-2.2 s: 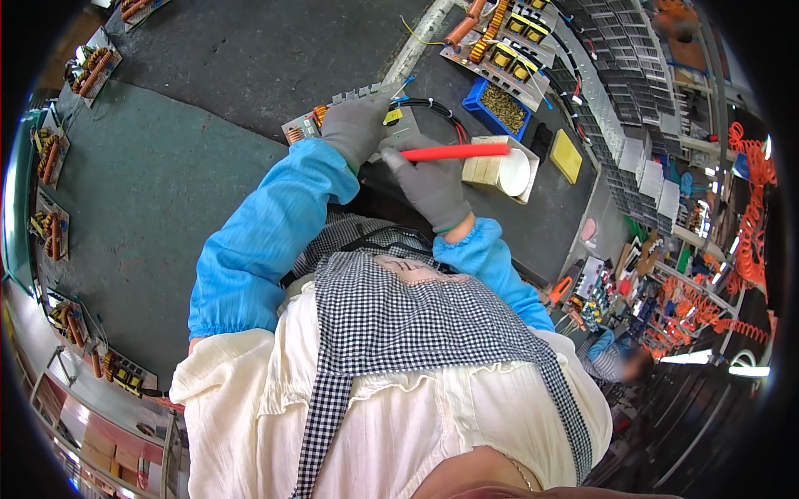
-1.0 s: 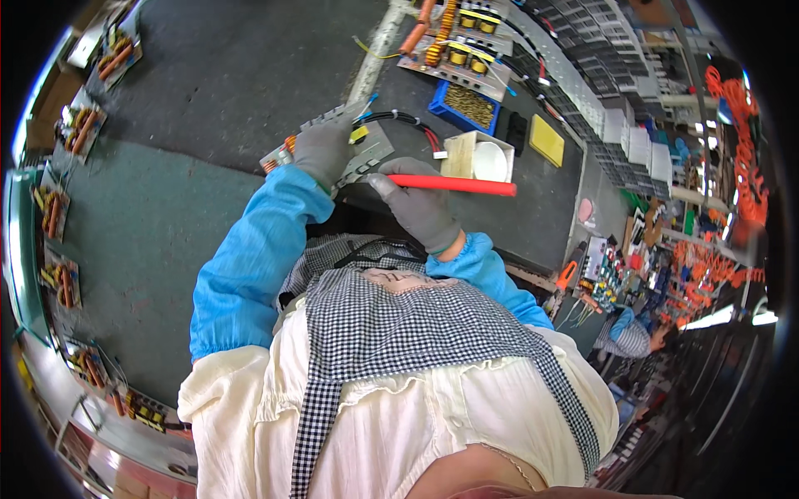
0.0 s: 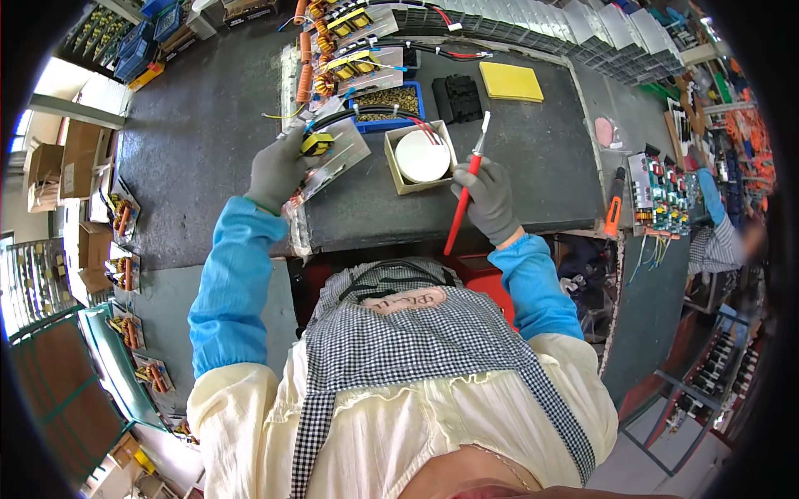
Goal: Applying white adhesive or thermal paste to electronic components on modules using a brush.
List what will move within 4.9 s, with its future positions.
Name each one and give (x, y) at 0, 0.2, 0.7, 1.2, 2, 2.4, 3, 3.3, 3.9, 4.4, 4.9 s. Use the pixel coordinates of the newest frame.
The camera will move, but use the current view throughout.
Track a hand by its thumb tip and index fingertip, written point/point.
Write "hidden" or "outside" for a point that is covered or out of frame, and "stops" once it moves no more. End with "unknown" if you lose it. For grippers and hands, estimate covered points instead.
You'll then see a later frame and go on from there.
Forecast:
red-handled brush: (468, 183) (459, 186) (512, 223) (518, 229) (540, 211) (546, 191) (532, 237) (586, 216) (535, 214) (484, 242) (248, 276)
cardboard box with white paste tub: (421, 157) (421, 158) (476, 186) (485, 191) stops
circuit module with coils and wires: (318, 152) (333, 145) (353, 134) (353, 134) (340, 139) stops
circuit module with coils and wires: (224, 450) (224, 450) (224, 450) (224, 450) (224, 450) (230, 466) (243, 425) (245, 375) (242, 348) (243, 358) (243, 342)
left hand: (311, 157)/(306, 131) (333, 148)/(325, 122) (340, 133)/(351, 117) (350, 134)/(351, 108) (248, 302)/(229, 295) (233, 440)/(231, 452) (240, 417)/(236, 417) (244, 366)/(228, 354) (245, 345)/(221, 333) (261, 323)/(243, 312) (267, 301)/(254, 285)
right hand: (457, 186)/(457, 175) (455, 186)/(451, 176) (504, 218)/(505, 211) (515, 221)/(516, 212) (534, 204)/(544, 187) (549, 186)/(556, 172) (508, 200)/(514, 178) (558, 188)/(554, 179) (516, 197)/(514, 185) (457, 238)/(462, 198) (232, 298)/(226, 292)

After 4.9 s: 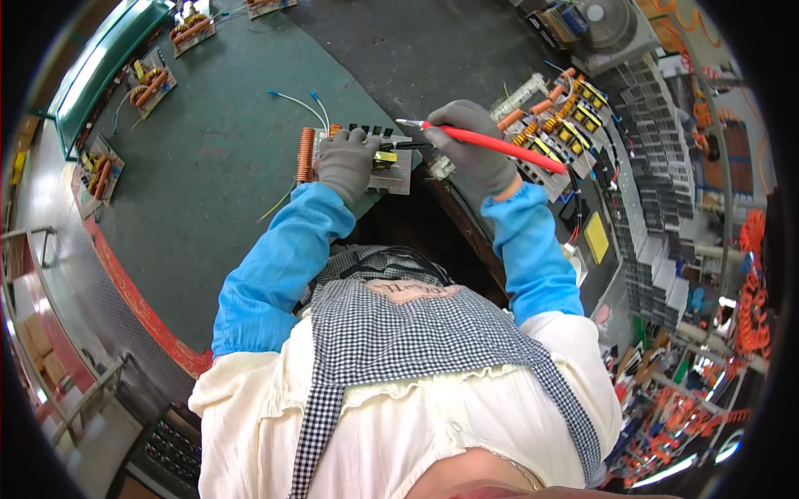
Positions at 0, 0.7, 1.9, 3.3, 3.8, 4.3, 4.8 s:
red-handled brush: (484, 142) (435, 127) (419, 110) (395, 111) (394, 92) (382, 95) (616, 285)
circuit module with coils and wires: (362, 160) (354, 157) (349, 158) (345, 154) (346, 153) (357, 155) (407, 158)
right hand: (434, 128)/(437, 120) (398, 131)/(404, 127) (381, 122)/(390, 117) (363, 130)/(371, 121) (358, 117)/(363, 108) (353, 123)/(363, 111) (611, 248)/(610, 242)

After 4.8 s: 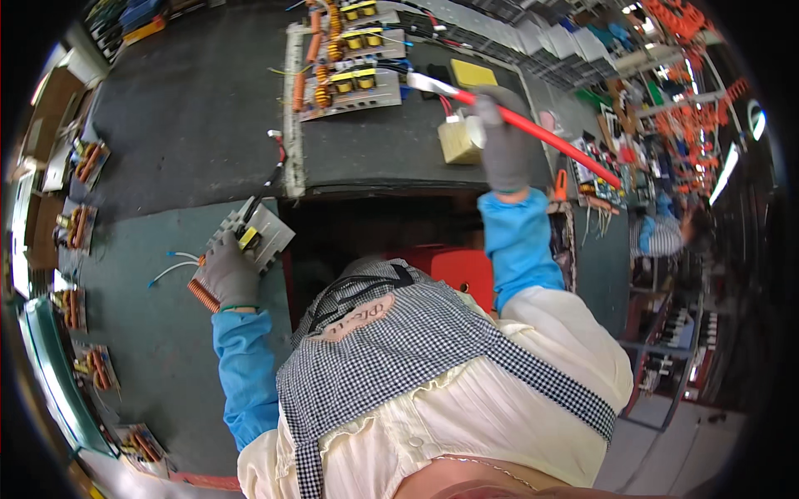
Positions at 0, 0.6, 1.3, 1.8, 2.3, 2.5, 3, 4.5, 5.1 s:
red-handled brush: (518, 122) (510, 153) (383, 141) (273, 137) (277, 153) (270, 175) (290, 161) (290, 206) (497, 126)
circuit module with coils and wires: (243, 247) (241, 255) (250, 229) (250, 230) (251, 232) (247, 231) (248, 231) (248, 225) (243, 215)
left hand: (247, 254)/(232, 238) (244, 255)/(230, 231) (254, 223)/(236, 214) (253, 220)/(241, 214) (254, 222)/(245, 217) (255, 220)/(240, 211) (253, 220)/(240, 209) (253, 217)/(238, 204) (244, 214)/(222, 199)
right hand: (477, 99)/(473, 93) (489, 141)/(491, 133) (329, 154)/(330, 148) (259, 184)/(270, 178) (268, 198)/(279, 189) (260, 215)/(268, 205) (266, 207)/(276, 199) (271, 246)/(277, 233) (459, 119)/(453, 114)

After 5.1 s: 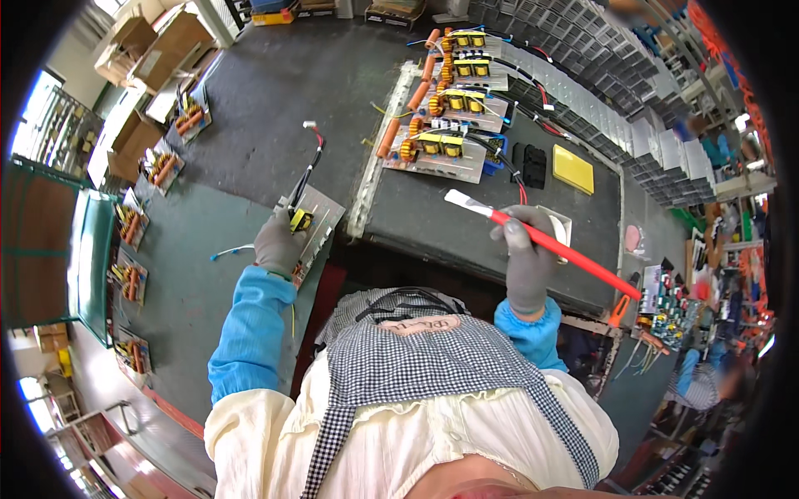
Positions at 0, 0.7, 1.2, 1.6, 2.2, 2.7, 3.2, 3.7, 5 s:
red-handled brush: (544, 241) (598, 223) (579, 189) (585, 191) (588, 188) (501, 134) (477, 134) (505, 162) (598, 271)
circuit module with coils and wires: (300, 230) (400, 44) (392, 37) (404, 38) (391, 34) stops
circuit module with coils and wires: (191, 116) (191, 116) (191, 116) (191, 116) (191, 116) (188, 113) (212, 121) (285, 183) (276, 185)
left hand: (300, 230)/(286, 210) (406, 33)/(399, 39) (395, 30)/(397, 30) (401, 33)/(406, 23) (249, 131)/(239, 120) (195, 126)/(193, 121) (224, 134)/(223, 132) (300, 230)/(301, 210) (273, 172)/(247, 181)
right hand: (506, 222)/(505, 214) (584, 207)/(583, 204) (563, 173)/(564, 179) (563, 175)/(566, 175) (572, 168)/(568, 165) (478, 122)/(482, 121) (450, 132)/(455, 126) (479, 150)/(483, 143) (572, 252)/(574, 242)

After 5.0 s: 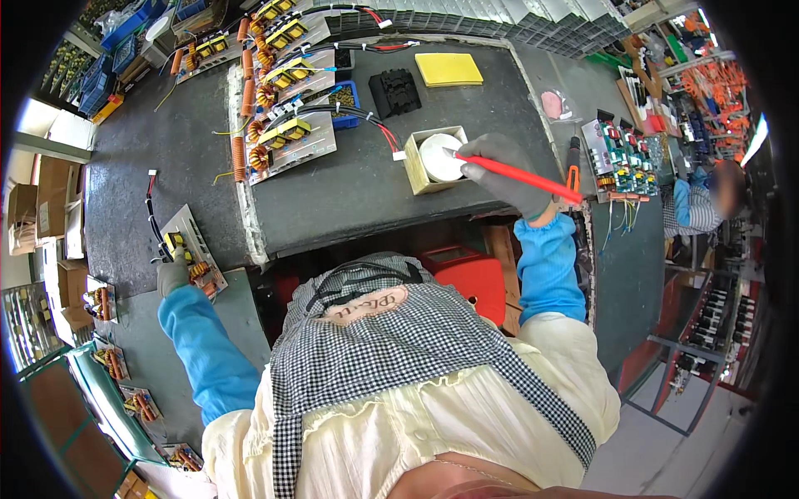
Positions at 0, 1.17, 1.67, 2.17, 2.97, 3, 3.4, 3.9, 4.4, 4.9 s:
red-handled brush: (512, 173) (478, 126) (471, 124) (473, 139) (478, 138) (482, 139) (478, 141) (485, 143) (475, 141) (471, 132)
right hand: (471, 167)/(468, 156) (464, 163)/(464, 157) (456, 156)/(454, 150) (451, 151)/(445, 143) (454, 153)/(453, 146) (453, 151)/(453, 144) (452, 151)/(450, 142) (452, 154)/(451, 148) (445, 162)/(445, 156) (453, 154)/(453, 144)

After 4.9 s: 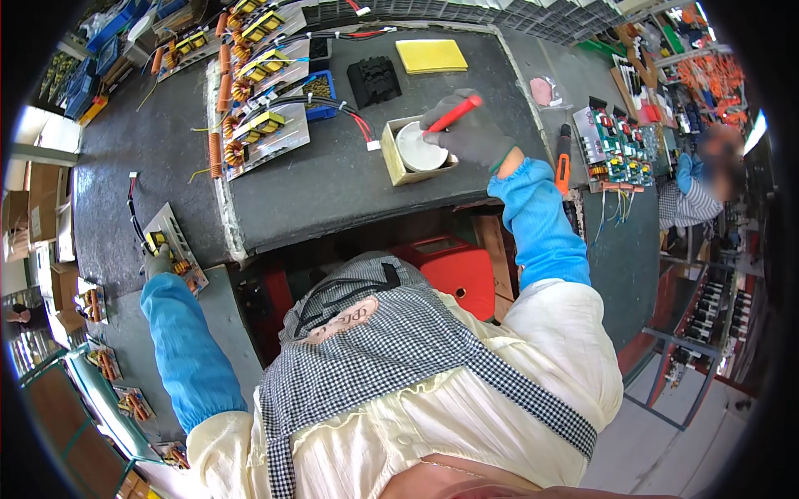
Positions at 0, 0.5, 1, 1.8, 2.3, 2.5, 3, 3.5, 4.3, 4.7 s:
red-handled brush: (449, 119) (477, 119) (487, 123) (474, 157) (465, 183) (470, 192) (469, 187) (472, 188) (477, 146) (272, 184)
circuit module with coils and wires: (169, 251) (175, 245) (194, 260) (205, 256) (215, 245) (207, 255) (200, 257) (188, 272) (253, 230) (254, 230)
left hand: (163, 245)/(155, 250) (175, 240)/(163, 252) (192, 266)/(177, 255) (183, 237)/(186, 242) (178, 218)/(170, 231) (157, 217)/(162, 216) (210, 252)/(195, 234) (191, 269)/(174, 257) (276, 232)/(272, 206) (279, 231)/(274, 207)
right hand: (431, 142)/(431, 131) (440, 144)/(446, 136) (453, 146)/(439, 125) (435, 153)/(438, 143) (437, 170)/(437, 157) (441, 175)/(443, 161) (439, 167)/(443, 158) (442, 170)/(444, 159) (477, 141)/(470, 129) (253, 208)/(256, 197)

